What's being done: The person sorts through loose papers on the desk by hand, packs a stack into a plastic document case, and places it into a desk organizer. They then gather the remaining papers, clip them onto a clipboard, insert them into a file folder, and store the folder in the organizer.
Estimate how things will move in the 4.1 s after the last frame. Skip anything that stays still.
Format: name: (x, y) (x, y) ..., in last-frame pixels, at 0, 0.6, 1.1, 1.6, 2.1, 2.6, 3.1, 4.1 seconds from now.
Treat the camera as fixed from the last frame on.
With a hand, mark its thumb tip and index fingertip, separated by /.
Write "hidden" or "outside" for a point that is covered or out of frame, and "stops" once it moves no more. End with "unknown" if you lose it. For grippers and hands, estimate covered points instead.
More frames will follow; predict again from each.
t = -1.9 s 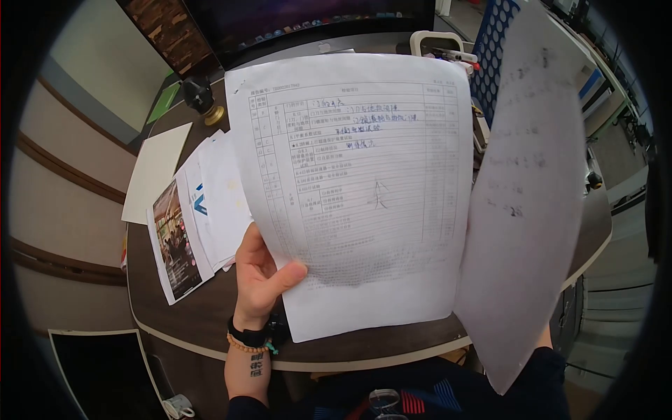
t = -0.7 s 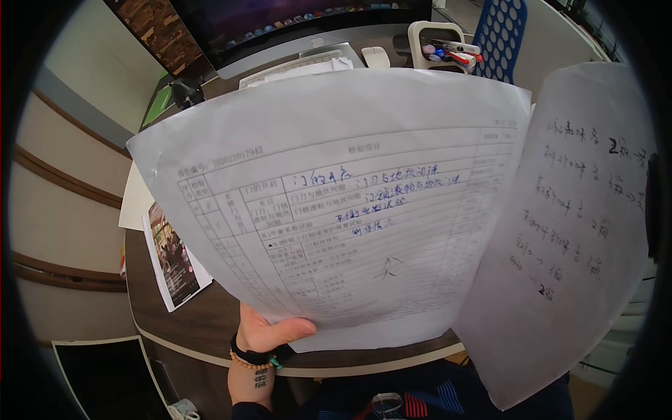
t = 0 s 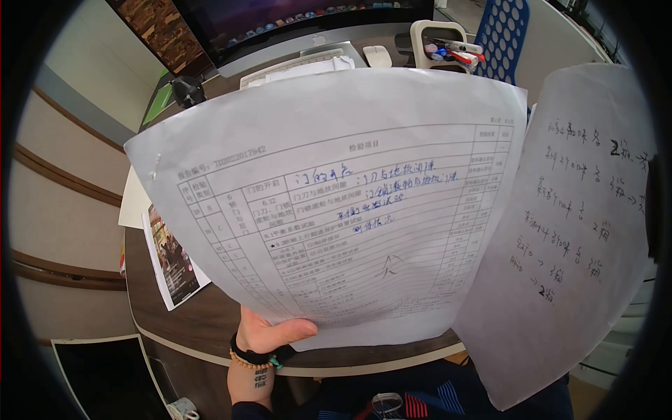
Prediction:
stack of white papers: (554, 236) (553, 236) (461, 194) (368, 212) (387, 194) (410, 311) (479, 151) (495, 210)
inspection form with blue handwriting: (357, 215) (357, 214) (341, 217) (290, 219) hidden hidden hidden hidden
white sheet with printed table: hidden hidden hidden (243, 193) (243, 193) (243, 193) (243, 193) (294, 200)
left hand: (310, 330)/(288, 262) (311, 332)/(294, 265) (300, 284)/(318, 255) (298, 252)/(337, 240) (339, 274)/(342, 236) (341, 286)/(344, 259) (270, 225)/(262, 205) (270, 231)/(255, 205)
right hand: (458, 216)/(441, 196) (457, 217)/(442, 198) (441, 220)/(430, 201) (424, 235)/(414, 224) (433, 228)/(427, 208) (442, 270)/(436, 240) (472, 204)/(460, 177) (479, 210)/(466, 217)

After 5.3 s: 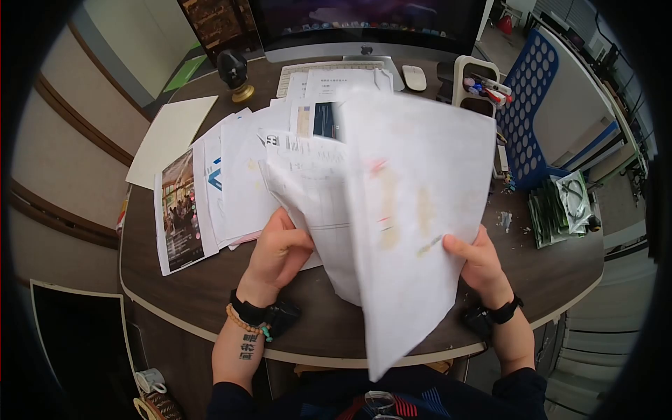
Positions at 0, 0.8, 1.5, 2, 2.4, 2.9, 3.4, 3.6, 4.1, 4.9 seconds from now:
stack of white papers: (415, 220) (410, 207) (406, 205) (403, 219) (406, 227) (431, 195) (407, 224) (403, 224) (409, 198) (404, 337)
sheet with dark blue panel: (326, 121) (326, 121) (326, 121) (326, 121) (326, 121) (345, 197) (340, 201) (337, 190) hidden hidden
left hand: (311, 243)/(324, 199) (343, 260)/(356, 230) (343, 254)/(362, 228) (338, 222)/(344, 200) (326, 215)/(318, 199) (337, 245)/(335, 240) (343, 269)/(349, 221) (359, 245)/(353, 213) (350, 234)/(324, 184) (335, 320)/(327, 285)
right hand: (452, 233)/(442, 213) (445, 249)/(442, 227) (440, 249)/(441, 231) (435, 239)/(431, 226) (434, 242)/(428, 231) (462, 218)/(453, 205) (440, 236)/(432, 227) (438, 238)/(428, 228) (439, 244)/(433, 224) (446, 314)/(447, 282)

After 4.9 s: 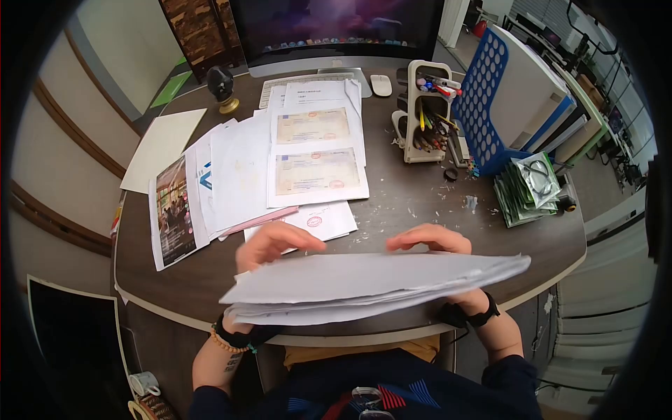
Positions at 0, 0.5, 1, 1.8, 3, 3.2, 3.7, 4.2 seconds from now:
stack of white papers: (368, 286) (378, 224) (471, 154) (438, 158) (428, 176) (410, 180) (376, 186) (500, 179)
sheet with two invoice copies: (315, 150) (315, 150) (315, 150) (311, 140) (335, 176) (326, 182) hidden hidden
floor plan sheet: hidden hidden hidden hidden (245, 127) (254, 140) (285, 144) (335, 187)
left hand: (305, 265)/(298, 240) (328, 249)/(326, 229) (283, 179)/(265, 168) (271, 151)/(267, 162) (299, 208)/(280, 192) (303, 212)/(288, 194) (285, 208)/(313, 201) (239, 206)/(283, 184)
right hand: (407, 269)/(402, 238) (398, 254)/(399, 230) (463, 168)/(441, 161) (440, 180)/(425, 165) (441, 197)/(438, 171) (430, 202)/(433, 173) (413, 201)/(407, 186) (478, 173)/(452, 172)

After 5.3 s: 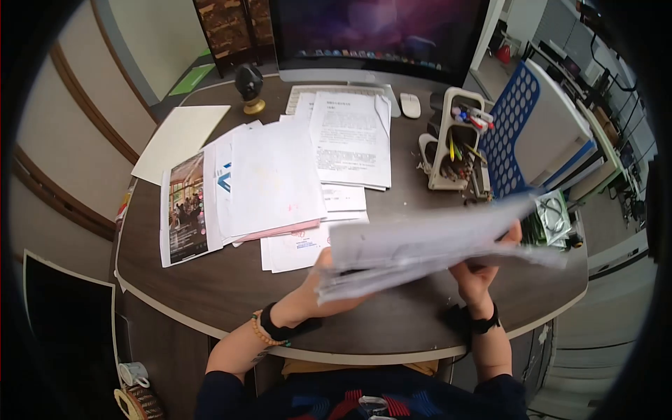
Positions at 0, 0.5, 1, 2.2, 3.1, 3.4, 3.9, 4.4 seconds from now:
stack of white papers: (420, 252) (435, 257) (488, 189) (440, 204) (508, 250) (522, 256) (531, 260) (532, 264)
white sheet with yellow scribbles: (273, 178) (273, 178) (273, 178) (277, 180) (380, 213) (378, 231) (381, 245) (384, 248)
left hand: (380, 283)/(382, 252) (379, 311)/(380, 268) (286, 232)/(280, 219) (264, 195)/(234, 183) (303, 221)/(318, 190) (301, 240)/(315, 207) (290, 236)/(311, 212) (295, 228)/(319, 211)
right hand: (447, 258)/(476, 220) (453, 272)/(454, 255) (472, 216)/(457, 194) (438, 234)/(425, 214) (493, 233)/(476, 227) (487, 240)/(471, 235) (474, 245)/(459, 242) (479, 252)/(463, 248)

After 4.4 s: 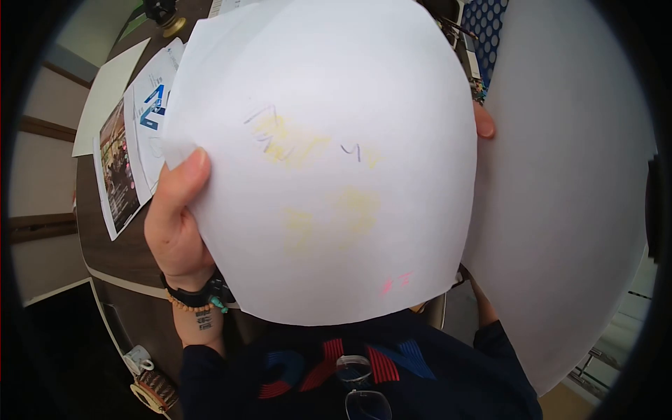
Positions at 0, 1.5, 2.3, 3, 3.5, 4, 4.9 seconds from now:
stack of white papers: (562, 194) (552, 157) (407, 110) (335, 240) (351, 232) (334, 86) (400, 80)
white sheet with yellow scribbles: (320, 163) (314, 79) (274, 122) hidden hidden hidden hidden
left hand: (175, 158)/(218, 119) (218, 199)/(217, 234) (154, 141)/(201, 77) (275, 250)/(237, 185) (284, 212)/(291, 174) (254, 165)/(264, 138) (197, 148)/(168, 121)
right hand: (483, 160)/(461, 154) (491, 138)/(458, 148) (414, 136)/(396, 125) (411, 185)/(402, 172) (416, 183)/(428, 97) (398, 172)/(397, 144) (427, 126)/(414, 95)

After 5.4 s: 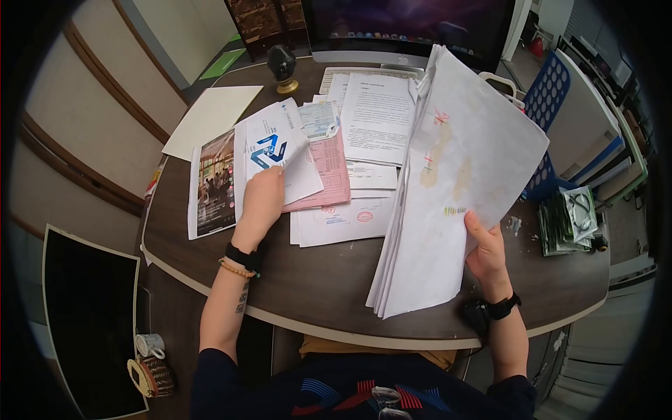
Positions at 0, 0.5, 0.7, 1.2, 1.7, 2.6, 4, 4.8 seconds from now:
stack of white papers: (454, 184) (455, 200) (454, 196) (421, 199) (438, 186) (437, 256) (425, 220) (406, 220)
sheet with blue triangle diagram: (269, 152) (371, 165) (375, 189) (418, 202) (428, 210) hidden (408, 224) (410, 221)
white document with round logo: hidden (286, 162) (286, 162) (286, 162) (286, 162) (286, 162) (270, 159) (278, 158)
left hand: (280, 175)/(277, 173) (348, 234)/(374, 202) (401, 262)/(416, 236) (423, 295)/(440, 280) (394, 230)/(357, 164) (397, 236)/(368, 198) (257, 175)/(239, 152) (263, 197)/(241, 176)
right hand: (470, 214)/(465, 192) (455, 224)/(443, 214) (457, 227)/(444, 218) (482, 220)/(459, 214) (467, 233)/(461, 214) (459, 250)/(467, 226) (442, 232)/(432, 219) (435, 231)/(428, 224)

